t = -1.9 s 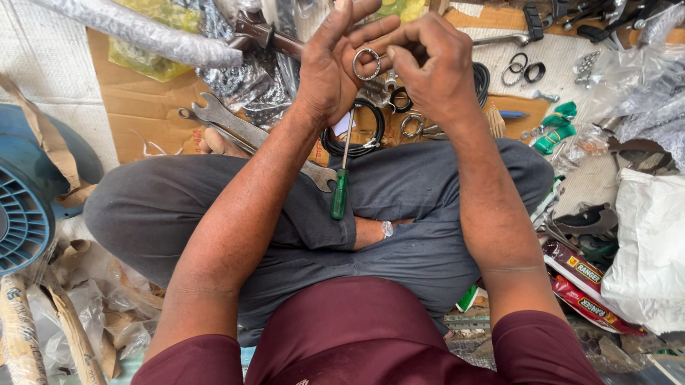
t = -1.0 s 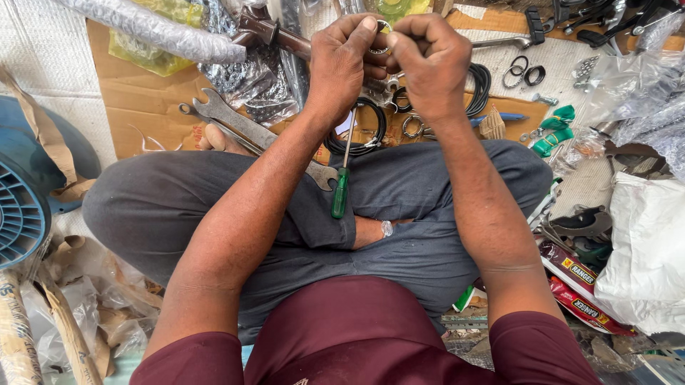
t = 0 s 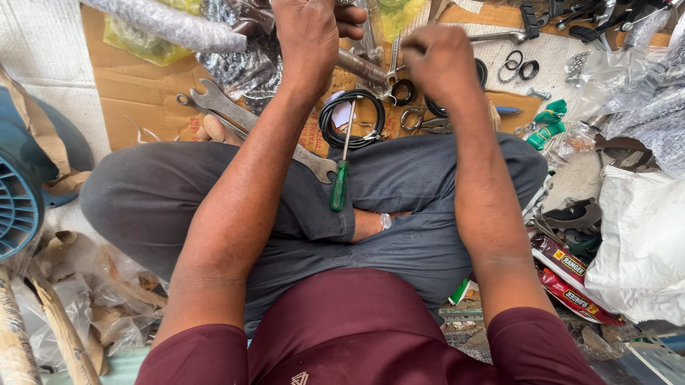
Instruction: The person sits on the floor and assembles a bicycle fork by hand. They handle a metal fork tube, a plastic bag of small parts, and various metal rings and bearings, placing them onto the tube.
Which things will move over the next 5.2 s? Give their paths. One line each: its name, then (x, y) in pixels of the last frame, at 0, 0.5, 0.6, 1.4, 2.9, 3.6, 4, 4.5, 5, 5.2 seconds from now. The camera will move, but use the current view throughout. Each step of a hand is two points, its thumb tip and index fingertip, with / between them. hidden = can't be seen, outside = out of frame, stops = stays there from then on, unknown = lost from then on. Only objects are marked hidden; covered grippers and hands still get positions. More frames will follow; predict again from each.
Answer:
silver caged ball bearing ring: hidden hidden hidden (364, 12) (375, 25) (378, 20) (381, 25) (384, 23) (391, 23) (391, 22)
left hand: outside outside outside outside/(362, 2) (368, 14)/(376, 14) (370, 15)/(377, 10) (371, 16)/(380, 9) (377, 16)/(382, 7) (384, 20)/(387, 8) (385, 23)/(389, 10)
right hand: (409, 46)/(406, 46) (403, 40)/(412, 44) (403, 39)/(411, 42) (405, 38)/(406, 43) (382, 18)/(388, 20) (386, 11)/(384, 4) (389, 14)/(387, 8) (393, 15)/(396, 4) (397, 11)/(400, 3) (399, 12)/(400, 6)

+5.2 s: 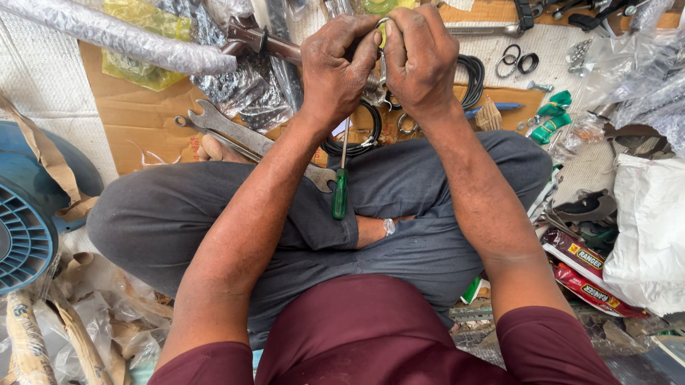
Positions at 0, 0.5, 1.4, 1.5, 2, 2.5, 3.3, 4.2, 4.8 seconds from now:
silver caged ball bearing ring: (384, 32) (378, 34) (374, 39) (374, 39) (375, 41) (379, 42) (376, 35) (367, 27) (372, 29)
left hand: (377, 33)/(381, 21) (368, 26)/(371, 24) (366, 33)/(369, 25) (368, 34)/(371, 27) (370, 36)/(371, 37) (371, 41)/(373, 41) (364, 31)/(368, 18) outside (330, 5)/outside
right hand: (391, 22)/(392, 15) (384, 18)/(375, 25) (378, 32)/(381, 21) (375, 32)/(380, 19) (380, 28)/(384, 28) (383, 28)/(384, 22) (393, 22)/(383, 20) (379, 40)/(382, 28) (378, 45)/outside

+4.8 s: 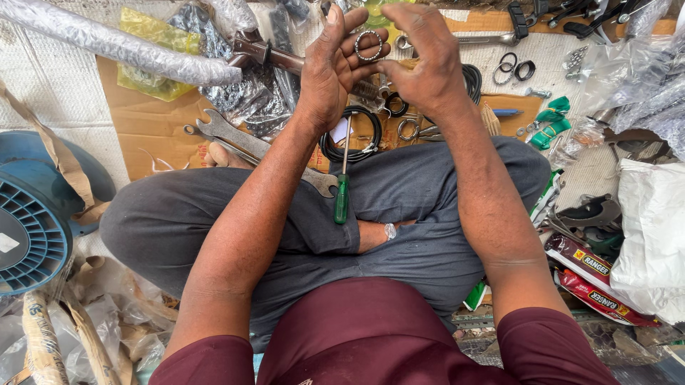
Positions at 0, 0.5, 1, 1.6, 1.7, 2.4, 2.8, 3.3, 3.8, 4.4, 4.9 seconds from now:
silver caged ball bearing ring: (368, 46) (373, 48) (573, 66) (582, 75) (572, 81) (564, 80) stops
caged ball bearing ring: (503, 75) (503, 75) (503, 75) (503, 75) (503, 75) (531, 57) (473, 74) (486, 43) (408, 12) outside outside
brown bicycle fork with bubble-wrapped legs: (249, 49) (249, 49) (249, 49) (249, 49) (249, 49) (245, 40) (272, 34) (275, 28) (277, 22) (283, 19) (283, 15)
left hand: (329, 26)/(362, 13) (336, 26)/(364, 17) (388, 19)/(395, 20) (237, 30)/(223, 16) (263, 24)/(250, 5) (247, 67)/(235, 57) (283, 56)/(254, 53) (290, 44)/(256, 48) (288, 50)/(254, 42) (297, 53)/(255, 50) (291, 47)/(260, 32)
right hand: (375, 61)/(384, 11) (377, 64)/(373, 23) (572, 83)/(601, 61) (576, 86)/(598, 71) (574, 87)/(594, 72) (539, 80)/(543, 71) (507, 102)/(497, 93) (485, 90)/(504, 62) (406, 94)/(476, 15) (336, 58)/(340, 27) (408, 60)/(405, 25)

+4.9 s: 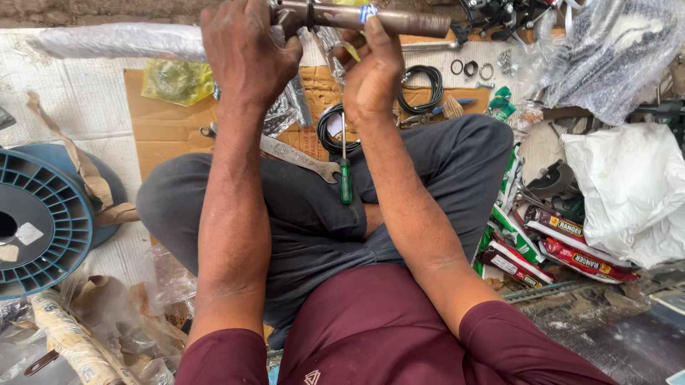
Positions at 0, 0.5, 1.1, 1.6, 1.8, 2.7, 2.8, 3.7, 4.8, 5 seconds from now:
black bicycle fork with wrapped legs: hidden hidden hidden hidden hidden hidden hidden (591, 43) (193, 38) (188, 11)
crumpled clear plastic wrapper: hidden hidden hidden hidden hidden hidden hidden (542, 129) (295, 153) (332, 87)
left hand: (291, 35)/(271, 18) (289, 33)/(270, 12) (298, 31)/(273, 19) (295, 37)/(273, 28) (295, 42)/(277, 29) (298, 55)/(287, 49) (283, 49)/(272, 44) (268, 44)/(259, 41) (157, 5)/(171, 12) outside
right hand: (375, 28)/(370, 15) (328, 33)/(328, 27) (317, 29)/(313, 25) (346, 70)/(358, 48) (352, 60)/(361, 26) unknown

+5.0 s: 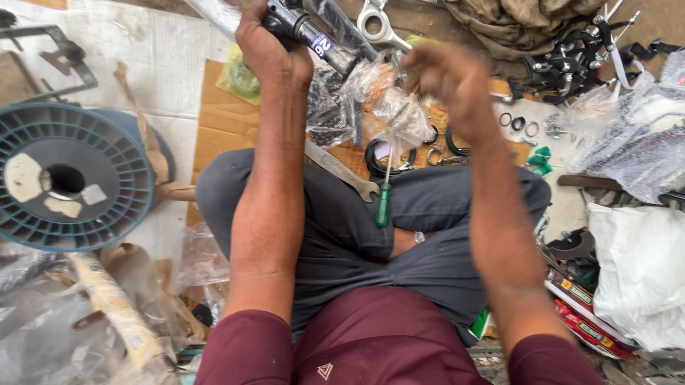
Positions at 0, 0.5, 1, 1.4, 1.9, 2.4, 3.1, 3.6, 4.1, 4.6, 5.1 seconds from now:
black bicycle fork with wrapped legs: (278, 16) (281, 14) (295, 18) (300, 18) (306, 21) (294, 51) hidden hidden hidden hidden hidden
crumpled clear plastic wrapper: (394, 105) (396, 106) (488, 67) (447, 134) (521, 137) (481, 191) (329, 287) hidden hidden hidden hidden
flat clear plastic bag: (203, 255) (203, 255) (203, 255) (203, 255) (203, 255) (203, 255) (203, 255) (203, 255) (203, 255) (186, 278) (114, 364)
black and silver threaded headset rings: hidden hidden hidden (405, 89) (411, 106) (380, 122) hidden hidden hidden hidden (360, 136)
left hand: outside outside (262, 3)/(270, 7) (261, 3)/(270, 6) (277, 8)/(285, 19) (276, 43)/(257, 47) (271, 305)/(261, 314) outside (52, 384)/outside (192, 290)/(180, 282) (111, 314)/(104, 318)
right hand: (422, 96)/(414, 56) (404, 135)/(407, 138) (505, 75)/(500, 70) (421, 170)/(422, 160) (506, 139)/(522, 128) (462, 218)/(476, 215) (443, 274)/(435, 260) (400, 213)/(397, 204) (396, 217)/(394, 208) (398, 222)/(397, 211) (358, 143)/(363, 120)

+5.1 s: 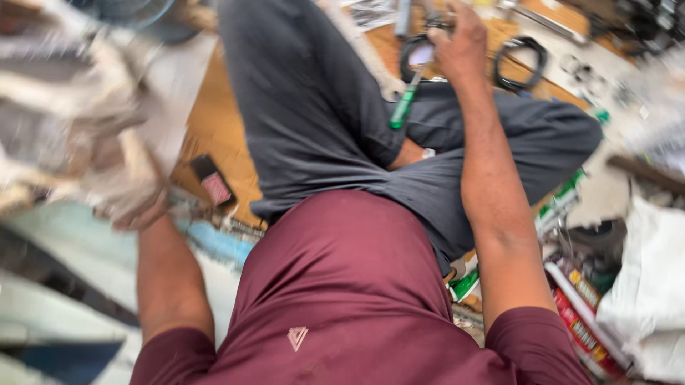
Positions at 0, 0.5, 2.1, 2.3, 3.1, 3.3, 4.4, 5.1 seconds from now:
black bicycle fork with wrapped legs: hidden outside (438, 7) outside outside outside outside outside
black and silver threaded headset rings: (439, 21) (427, 7) outside outside (458, 1) outside outside (494, 19)
left hand: (132, 111)/(124, 112) (312, 20)/(300, 34) outside/(432, 0) outside outside outside outside outside
right hand: (433, 30)/(450, 3) (416, 13)/outside (462, 14)/(468, 1) (460, 13)/outside (474, 9)/(464, 8) (465, 7)/outside outside (506, 19)/(515, 3)

